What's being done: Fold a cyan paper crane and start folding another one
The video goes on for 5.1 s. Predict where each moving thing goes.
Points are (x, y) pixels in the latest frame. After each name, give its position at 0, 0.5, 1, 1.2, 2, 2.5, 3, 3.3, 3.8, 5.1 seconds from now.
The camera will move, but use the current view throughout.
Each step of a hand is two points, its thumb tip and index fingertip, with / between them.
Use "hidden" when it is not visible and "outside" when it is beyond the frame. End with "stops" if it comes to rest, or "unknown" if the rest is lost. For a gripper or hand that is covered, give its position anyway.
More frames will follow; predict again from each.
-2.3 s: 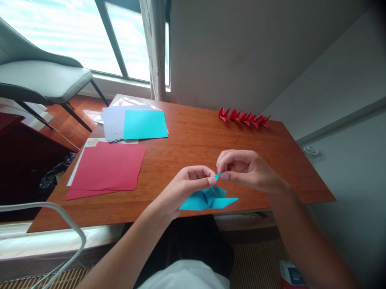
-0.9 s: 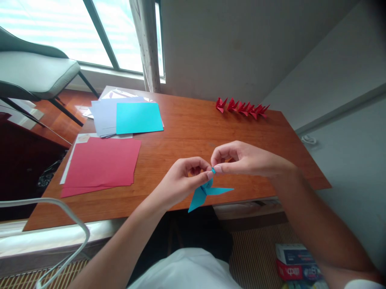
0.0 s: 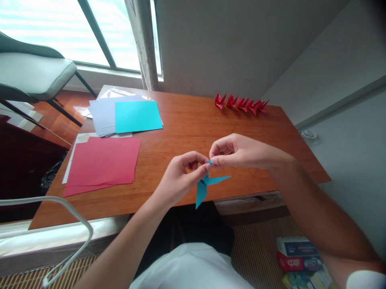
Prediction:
cyan paper crane: (204, 181) (204, 180) (203, 183) (203, 185) (205, 182) (204, 181) (203, 178) (202, 176) (203, 175) (205, 165)
left hand: (217, 167)/(212, 169) (216, 164)/(211, 166) (216, 167)/(211, 170) (213, 168)/(209, 170) (218, 169)/(211, 171) (217, 167)/(212, 171) (215, 165)/(209, 167) (211, 161)/(207, 164) (213, 160)/(208, 163) (207, 154)/(205, 154)
right hand: (212, 165)/(213, 167) (210, 162)/(211, 163) (209, 163)/(208, 163) (209, 163)/(209, 163) (211, 164)/(212, 164) (210, 164)/(210, 165) (210, 157)/(211, 158) (209, 160)/(212, 160) (207, 158)/(210, 155) (207, 145)/(206, 146)

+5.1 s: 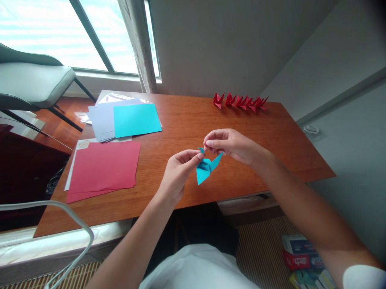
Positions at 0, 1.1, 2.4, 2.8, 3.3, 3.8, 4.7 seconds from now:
cyan paper crane: (205, 167) (204, 178) (204, 182) stops
left hand: (206, 155)/(205, 156) (212, 164)/(209, 168) (214, 169)/(212, 171) (214, 170)/(213, 173) stops
right hand: (206, 147)/(205, 147) (209, 162)/(209, 161) (214, 170)/(214, 170) (217, 172)/(214, 172) (217, 172)/(213, 172) (217, 173)/(213, 172) (214, 171)/(210, 169)

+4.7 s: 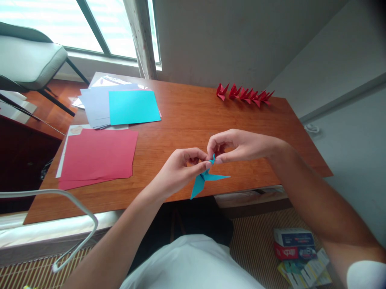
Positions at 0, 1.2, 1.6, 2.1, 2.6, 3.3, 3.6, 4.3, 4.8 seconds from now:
cyan paper crane: (203, 177) (203, 173) (203, 176) (197, 163) (199, 162) (203, 166) stops
left hand: (217, 166)/(212, 168) (210, 161)/(209, 165) (209, 165)/(210, 167) (200, 151)/(197, 152) (200, 151)/(197, 150) (207, 157)/(204, 158) (206, 157)/(203, 160) (199, 157)/(201, 156) (199, 156)/(200, 158)
right hand: (216, 165)/(211, 163) (214, 161)/(213, 162) (215, 164)/(214, 164) (206, 142)/(205, 145) (202, 151)/(200, 152) (205, 153)/(204, 155) (204, 153)/(205, 153) (207, 156)/(205, 158) (207, 155)/(206, 159)

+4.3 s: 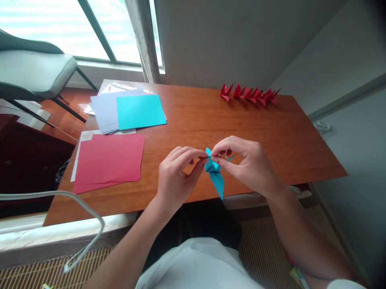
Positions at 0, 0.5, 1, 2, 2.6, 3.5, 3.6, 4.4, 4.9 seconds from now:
right hand: (215, 158)/(213, 160) (215, 157)/(214, 161) (213, 159)/(213, 161) (216, 162)/(215, 164) (214, 163)/(215, 167) (213, 164)/(214, 168) (213, 163)/(213, 167) stops

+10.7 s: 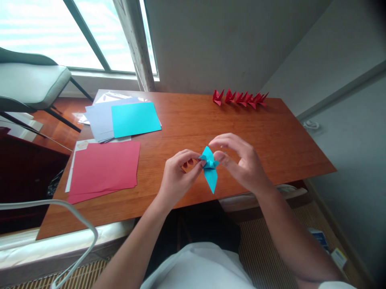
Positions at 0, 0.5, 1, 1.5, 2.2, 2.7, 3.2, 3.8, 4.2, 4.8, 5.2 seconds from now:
cyan paper crane: (209, 165) (208, 154) (209, 164) (199, 169) (202, 165) (193, 167) (192, 166) (196, 157) (204, 154) (219, 135) (224, 112)
left hand: (206, 162)/(204, 163) (206, 163)/(203, 160) (206, 174)/(204, 177) (192, 178)/(189, 183) (192, 179)/(189, 181) (180, 178)/(178, 184) (183, 176)/(181, 180) (198, 171)/(195, 171) (203, 171)/(201, 171) (203, 168)/(202, 169) (202, 168)/(202, 173)
right hand: (215, 151)/(212, 151) (215, 145)/(213, 148) (214, 147)/(216, 154) (214, 154)/(216, 152) (207, 152)/(211, 161) (204, 155)/(211, 163) (202, 157)/(206, 163) (211, 149)/(209, 150) (219, 144)/(217, 146) (232, 126)/(229, 127) (233, 104)/(232, 106)

